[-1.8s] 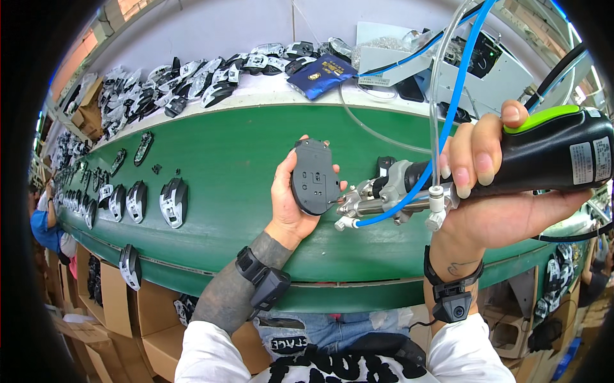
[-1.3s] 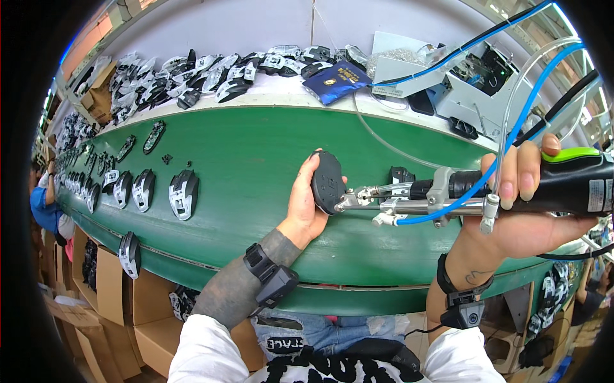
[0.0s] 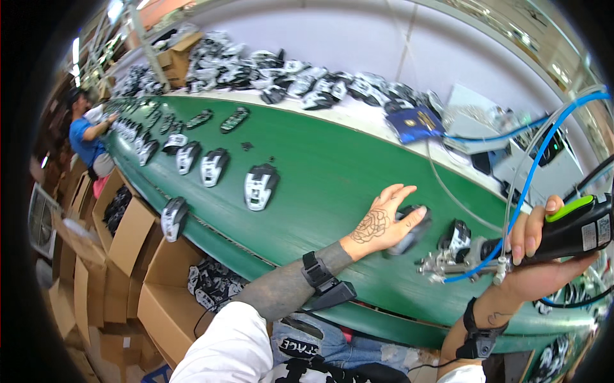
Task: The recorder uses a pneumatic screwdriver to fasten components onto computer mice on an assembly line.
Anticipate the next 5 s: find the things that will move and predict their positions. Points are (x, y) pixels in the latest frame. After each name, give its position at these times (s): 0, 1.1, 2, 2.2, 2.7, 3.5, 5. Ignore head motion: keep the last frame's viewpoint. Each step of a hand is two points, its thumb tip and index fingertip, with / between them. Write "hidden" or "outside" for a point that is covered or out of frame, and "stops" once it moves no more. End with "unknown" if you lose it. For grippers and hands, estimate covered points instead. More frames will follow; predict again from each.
black and green pneumatic screwdriver: (542, 239) (548, 225) (557, 205) (555, 208) (561, 231) (556, 238) (545, 243)
black and white computer mouse: (408, 230) (436, 246) stops
black and white computer mouse: (260, 186) (240, 113) (344, 168) (350, 171) (402, 219) (395, 228) (375, 207)
left hand: (421, 215)/(412, 189) (243, 125)/(235, 105) (340, 183)/(340, 152) (345, 184)/(342, 154) (397, 200)/(409, 193) (404, 216)/(410, 200) (376, 189)/(387, 180)
right hand: (598, 255)/(550, 201) (593, 245)/(547, 196) (588, 227)/(543, 179) (587, 226)/(541, 175) (591, 270)/(573, 195) (575, 287)/(572, 209) (584, 274)/(557, 204)

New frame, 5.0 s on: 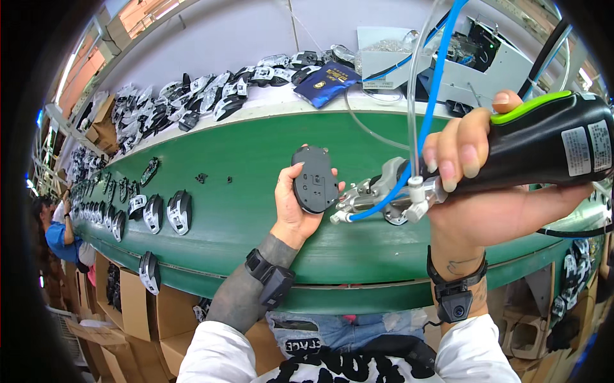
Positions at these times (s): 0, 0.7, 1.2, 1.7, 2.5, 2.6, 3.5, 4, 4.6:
black and green pneumatic screwdriver: (508, 155) (508, 156) (505, 158) (497, 152) (524, 208) (541, 226) (536, 237) (530, 227) (494, 252)
black and white computer mouse: (315, 179) (314, 177) (337, 183) (366, 206) stops
left hand: (299, 163)/(312, 149) (300, 161)/(311, 154) (319, 170)/(335, 161) (337, 172)/(328, 156) (342, 194)/(341, 177) (341, 197)/(341, 180) (347, 201)/(347, 181) (344, 206)/(345, 183) (354, 202)/(354, 183)
right hand: (585, 183)/(501, 92) (589, 187)/(514, 91) (581, 189)/(492, 95) (587, 161)/(481, 62) unknown

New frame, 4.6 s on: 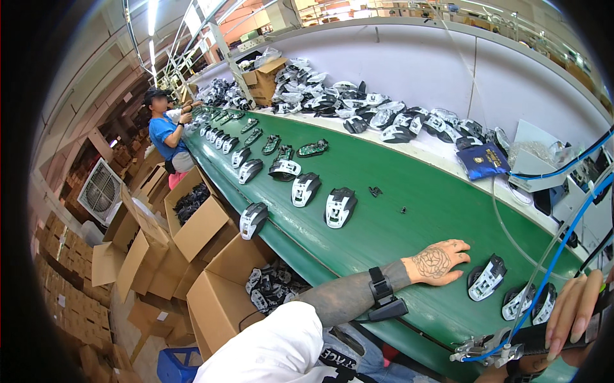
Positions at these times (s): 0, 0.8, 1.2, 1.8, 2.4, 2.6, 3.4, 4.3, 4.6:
black and green pneumatic screwdriver: (547, 335) (540, 331) (538, 336) (541, 324) (542, 331) (544, 328) (561, 303) (568, 267) (566, 253)
black and white computer mouse: (340, 207) (340, 207) (340, 207) (340, 207) (340, 207) (340, 207) (327, 146) (372, 170) (432, 215)
left hand: (460, 273)/(467, 259) (455, 247)/(464, 249) (456, 247)/(463, 250) (458, 246)/(462, 248) (461, 253)/(464, 248) (441, 243)/(441, 222) (321, 158)/(328, 132) (365, 145)/(388, 149) (443, 198)/(450, 186)

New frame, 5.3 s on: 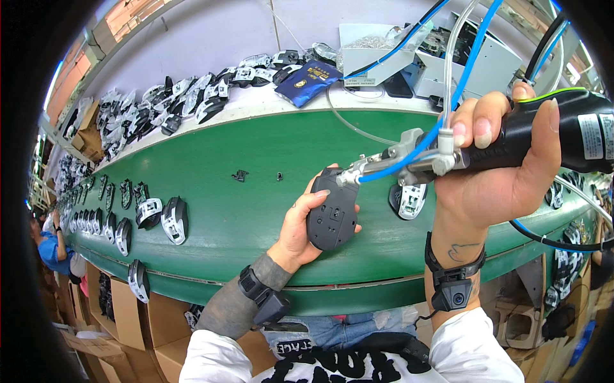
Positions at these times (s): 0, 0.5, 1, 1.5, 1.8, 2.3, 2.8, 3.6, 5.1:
black and green pneumatic screwdriver: (508, 139) (510, 137) (503, 129) (488, 140) (483, 141) (467, 136) (486, 161) (491, 147) (484, 129)
black and white computer mouse: (332, 209) (317, 196) (316, 198) (271, 186) (268, 186) (274, 188) (282, 191) (320, 239) (320, 239)
black and white computer mouse: (175, 220) (175, 220) (175, 220) (175, 220) (175, 220) (175, 220) (175, 220) (175, 220) (166, 193)
left hand: (321, 190)/(346, 184) (305, 177)/(321, 162) (309, 187)/(326, 161) (281, 167)/(291, 148) (279, 166)/(289, 146) (279, 167)/(284, 152) (289, 171)/(302, 155) (289, 179)/(265, 155) (173, 210)/(162, 175)
right hand: (553, 121)/(514, 88) (551, 110)/(513, 83) (539, 103)/(501, 80) (527, 103)/(467, 74) (521, 102)/(460, 73) (491, 94)/(433, 70) (551, 140)/(479, 85) (531, 93)/(480, 70) (501, 83)/(467, 64)

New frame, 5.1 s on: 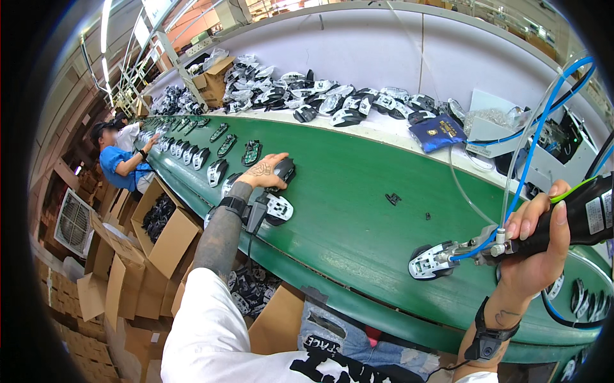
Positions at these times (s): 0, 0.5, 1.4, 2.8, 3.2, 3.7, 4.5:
black and green pneumatic screwdriver: (547, 228) (549, 224) (548, 232) (559, 246) (562, 245) (561, 235) (544, 241)
black and white computer mouse: (284, 170) (300, 160) (313, 165) (434, 247) (431, 238) (431, 238) (410, 215)
left hand: (286, 187)/(288, 154) (304, 174)/(304, 152) (325, 173)/(312, 152) (423, 244)/(442, 217) (423, 231)/(435, 208) (419, 233)/(437, 206) (402, 203)/(414, 187)
right hand: (563, 204)/(553, 185) (564, 204)/(552, 185) (565, 208)/(558, 191) (591, 244)/(576, 210) (596, 241)/(583, 208) (592, 232)/(576, 205) (569, 222)/(541, 194)

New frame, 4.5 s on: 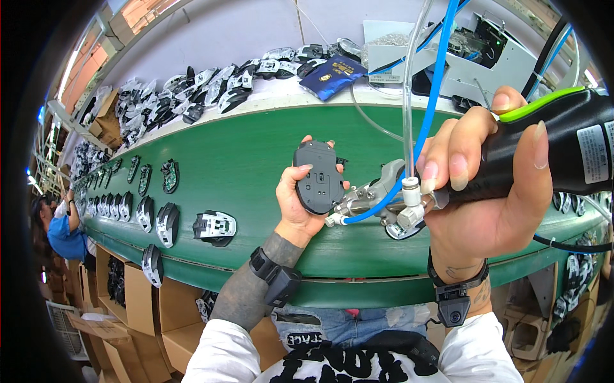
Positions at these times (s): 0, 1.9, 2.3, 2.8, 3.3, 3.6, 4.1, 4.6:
black and green pneumatic screwdriver: (508, 161) (516, 167) (506, 173) (508, 149) (530, 144) (524, 143) (521, 135) (524, 140)
black and white computer mouse: (318, 177) (338, 188) (340, 193) (346, 194) (350, 198) (354, 202) stops
black and white mouse top shell: (215, 228) (215, 228) (215, 228) (215, 228) (215, 228) (236, 221) (184, 170) (193, 172)
left hand: (305, 166)/(316, 142) (326, 167)/(341, 157) (328, 172)/(349, 164) (339, 171)/(354, 166) (357, 215)/(348, 180) (263, 217)/(237, 211) (197, 158)/(185, 153) (195, 152)/(185, 144)
right hand: (541, 124)/(481, 92) (570, 145)/(518, 92) (566, 149)/(499, 103) (561, 125)/(496, 84) (555, 104)/(520, 76) (550, 98)/(512, 68) (533, 97)/(507, 78) (539, 103)/(511, 86)

